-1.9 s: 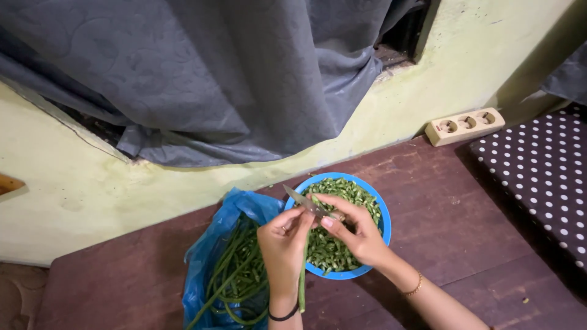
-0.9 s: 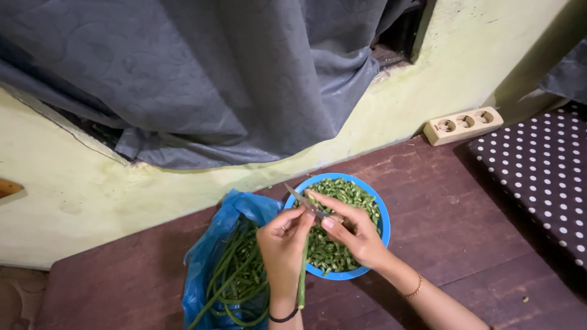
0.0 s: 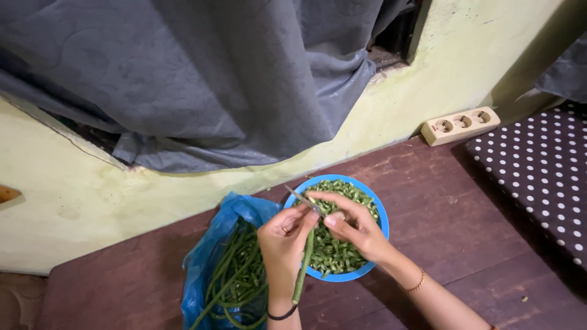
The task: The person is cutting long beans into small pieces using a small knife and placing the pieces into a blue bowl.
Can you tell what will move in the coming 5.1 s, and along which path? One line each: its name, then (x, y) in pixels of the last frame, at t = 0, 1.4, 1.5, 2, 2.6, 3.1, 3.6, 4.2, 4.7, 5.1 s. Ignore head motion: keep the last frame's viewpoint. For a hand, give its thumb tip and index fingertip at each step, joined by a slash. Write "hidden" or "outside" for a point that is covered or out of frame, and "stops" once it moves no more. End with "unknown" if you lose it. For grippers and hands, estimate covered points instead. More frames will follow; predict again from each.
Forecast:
small knife: (316, 208) (314, 207) (313, 208) (318, 203) (315, 206) (317, 206) (317, 208) (319, 206) (328, 207) (311, 211)
long green bean: (307, 251) (307, 240) (306, 239) (315, 232) (311, 236) (318, 235) (313, 231) (318, 232) (322, 225) (307, 231)
left hand: (314, 214)/(311, 203) (310, 212)/(310, 204) (308, 212)/(308, 206) (319, 216)/(318, 210) (312, 215)/(312, 205) (318, 218)/(317, 210) (310, 213)/(311, 207) (320, 219)/(318, 211) (320, 217)/(321, 208) (308, 216)/(310, 207)
right hand: (328, 221)/(312, 195) (325, 220)/(314, 191) (323, 221)/(314, 192) (328, 216)/(325, 205) (325, 220)/(314, 190) (327, 219)/(323, 205) (328, 220)/(315, 193) (330, 219)/(324, 205) (337, 209)/(327, 204) (322, 226)/(310, 194)

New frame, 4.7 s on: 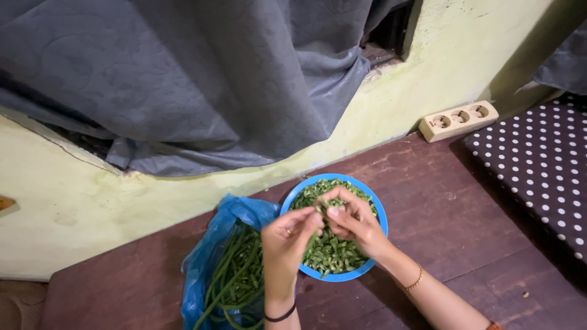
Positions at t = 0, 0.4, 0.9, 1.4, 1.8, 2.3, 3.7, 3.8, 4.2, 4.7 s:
small knife: (323, 208) (305, 213) (311, 207) (312, 206) (308, 211) (320, 197) (314, 203) (313, 205) (315, 211) (309, 212)
long green bean: (317, 226) (302, 233) (311, 231) (308, 230) (307, 229) (324, 212) (319, 214) (318, 214) (308, 230) (306, 207)
left hand: (315, 219)/(316, 209) (302, 218)/(304, 208) (312, 220)/(311, 212) (310, 215)/(310, 204) (307, 221)/(305, 211) (323, 218)/(322, 209) (320, 219)/(319, 211) (319, 221)/(318, 214) (309, 218)/(311, 210) (306, 218)/(306, 209)
right hand: (332, 210)/(322, 205) (317, 228)/(305, 195) (321, 218)/(315, 205) (322, 219)/(309, 192) (320, 224)/(309, 201) (327, 209)/(324, 201) (325, 215)/(325, 210) (324, 215)/(325, 212) (328, 217)/(309, 203) (319, 225)/(306, 196)

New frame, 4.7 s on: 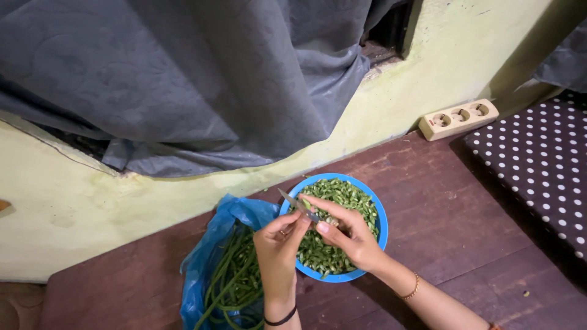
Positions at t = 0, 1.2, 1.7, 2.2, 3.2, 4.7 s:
long green bean: (305, 208) (310, 206) (315, 207) (319, 216) (312, 208) (309, 209)
left hand: (305, 219)/(305, 209) (309, 219)/(308, 208) (314, 222)/(312, 214) (318, 228)/(318, 218) (310, 222)/(309, 214) (307, 221)/(304, 214)
right hand: (319, 226)/(305, 196) (322, 225)/(309, 195) (322, 223)/(316, 204) (330, 216)/(323, 215) (321, 225)/(313, 201) (319, 224)/(308, 198)

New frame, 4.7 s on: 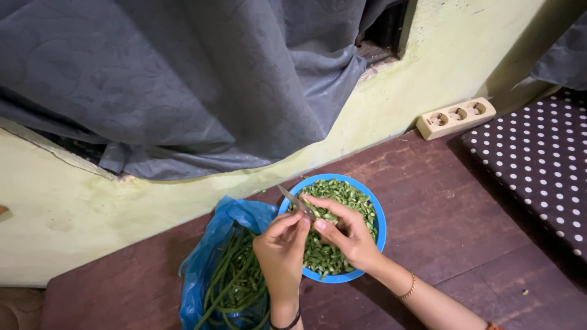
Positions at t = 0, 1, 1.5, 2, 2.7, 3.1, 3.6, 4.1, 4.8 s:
small knife: (306, 210) (319, 199) (310, 214) (308, 209) (311, 208) (313, 208) (320, 206) (308, 208) (309, 210)
long green bean: (307, 208) (317, 213) (303, 206) (303, 202) (309, 204) (313, 204) (319, 212) (303, 204) (308, 214)
left hand: (305, 220)/(302, 214) (313, 220)/(317, 210) (300, 213)/(295, 203) (301, 215)/(298, 203) (308, 219)/(308, 211) (311, 221)/(310, 213) (322, 222)/(321, 216) (304, 214)/(303, 203) (312, 220)/(311, 215)
right hand: (317, 223)/(306, 197) (331, 203)/(327, 209) (317, 220)/(305, 186) (317, 222)/(308, 184) (320, 219)/(310, 193) (321, 218)/(316, 209) (327, 211)/(327, 214) (320, 218)/(304, 197) (318, 221)/(314, 205)

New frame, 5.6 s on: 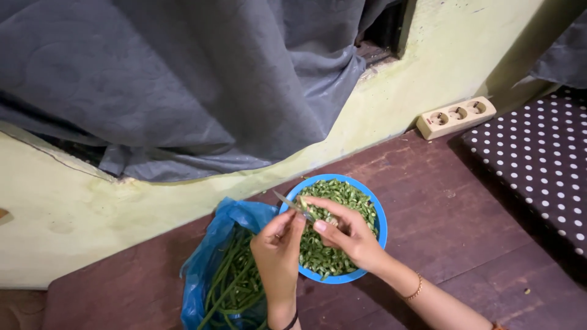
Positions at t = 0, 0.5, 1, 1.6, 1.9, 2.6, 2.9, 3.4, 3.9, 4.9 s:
small knife: (305, 214) (310, 212) (310, 210) (307, 214) (314, 207) (307, 210) (307, 211) (314, 206) (309, 209) (319, 198)
long green bean: (302, 206) (311, 211) (307, 206) (308, 211) (315, 212) (306, 208) (308, 210) (315, 210) (301, 206) (320, 215)
left hand: (299, 219)/(298, 211) (309, 224)/(306, 218) (306, 216)/(302, 205) (305, 224)/(303, 219) (318, 223)/(316, 215) (305, 216)/(307, 204) (305, 221)/(303, 211) (318, 223)/(315, 215) (302, 216)/(299, 201) (315, 220)/(319, 210)
right hand: (319, 227)/(305, 199) (319, 223)/(311, 208) (322, 221)/(308, 189) (317, 225)/(309, 204) (325, 215)/(325, 212) (319, 222)/(307, 197) (316, 224)/(307, 194) (322, 217)/(322, 211) (320, 218)/(309, 186) (330, 199)/(324, 209)

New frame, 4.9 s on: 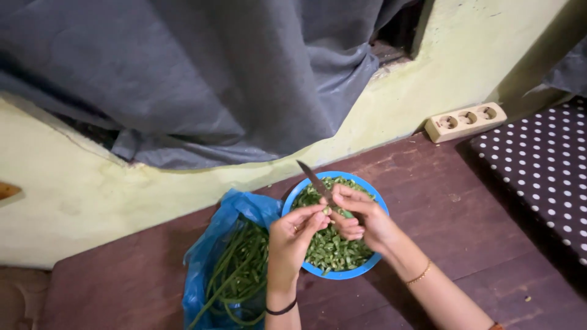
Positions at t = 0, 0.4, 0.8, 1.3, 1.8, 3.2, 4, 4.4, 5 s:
small knife: (327, 193) (310, 202) (319, 214) (304, 218) (316, 222) (322, 200) (322, 197) (315, 196) (329, 179)
long green bean: (226, 282) (226, 282) (226, 282) (228, 280) (202, 294) (325, 250) (329, 239) (331, 245) (343, 238)
left hand: (321, 216)/(325, 206) (314, 229)/(308, 214) (264, 263)/(257, 258) outside outside (318, 210)/(317, 196) (315, 201)/(312, 190) (309, 199)/(308, 189) (339, 204)/(331, 187)
right hand: (338, 195)/(331, 204) (313, 213)/(308, 180) (304, 226)/(298, 194) (311, 237)/(316, 214) (323, 242)/(319, 206) (331, 210)/(318, 187) (330, 203)/(318, 179) (323, 209)/(313, 180) (339, 189)/(338, 190)

